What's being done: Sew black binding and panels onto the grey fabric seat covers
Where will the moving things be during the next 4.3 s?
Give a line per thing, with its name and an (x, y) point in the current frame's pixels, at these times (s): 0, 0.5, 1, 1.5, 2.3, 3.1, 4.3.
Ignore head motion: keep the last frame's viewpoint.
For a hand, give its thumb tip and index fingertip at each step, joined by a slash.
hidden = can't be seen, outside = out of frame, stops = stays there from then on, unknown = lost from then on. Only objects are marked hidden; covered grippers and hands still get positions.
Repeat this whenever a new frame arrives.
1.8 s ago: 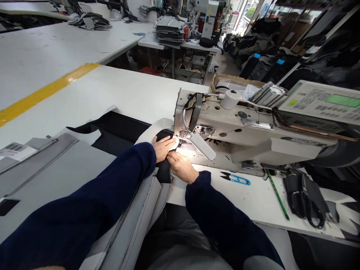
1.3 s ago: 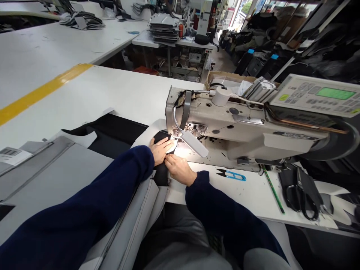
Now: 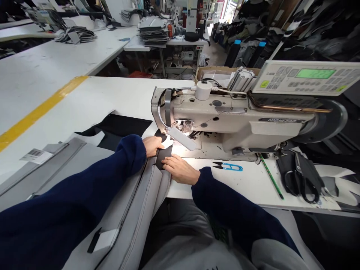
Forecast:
grey and black fabric seat cover: (87, 167) (89, 167) (90, 165) (96, 160) (95, 144) (92, 144) (91, 155)
left hand: (158, 148)/(162, 151) (166, 151)/(167, 152) (166, 151)/(168, 152) unknown
right hand: (171, 169)/(163, 166) (174, 166)/(164, 161) (171, 167)/(168, 163) (175, 157)/(169, 150) (168, 161)/(165, 155) (168, 158)/(166, 151) (191, 147)/(187, 144)

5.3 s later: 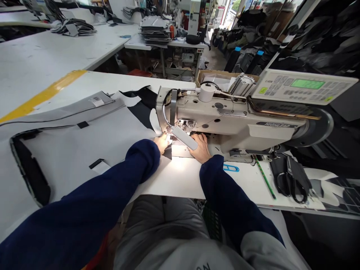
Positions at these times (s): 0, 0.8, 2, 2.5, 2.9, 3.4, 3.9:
left hand: (164, 147)/(166, 147) (165, 150)/(169, 145) (163, 137)/(165, 136) (165, 142)/(170, 142) (162, 143)/(166, 145) (167, 139)/(164, 141) (165, 139)/(165, 140)
right hand: (189, 143)/(188, 140) (163, 176)/(161, 158) (154, 166)/(149, 157) (153, 168)/(152, 161) (153, 165)/(149, 156) (154, 166)/(150, 156) (157, 168)/(151, 157)

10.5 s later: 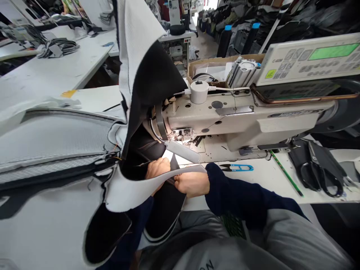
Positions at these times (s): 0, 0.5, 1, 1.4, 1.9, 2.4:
grey and black fabric seat cover: (107, 157) (105, 153) (98, 155) (90, 142) (91, 142) (102, 150)
right hand: (182, 188)/(183, 188) (177, 179)/(176, 183) (177, 176)/(174, 173) (172, 178)/(172, 171) (169, 192)/(164, 184) (158, 200)/(156, 190)

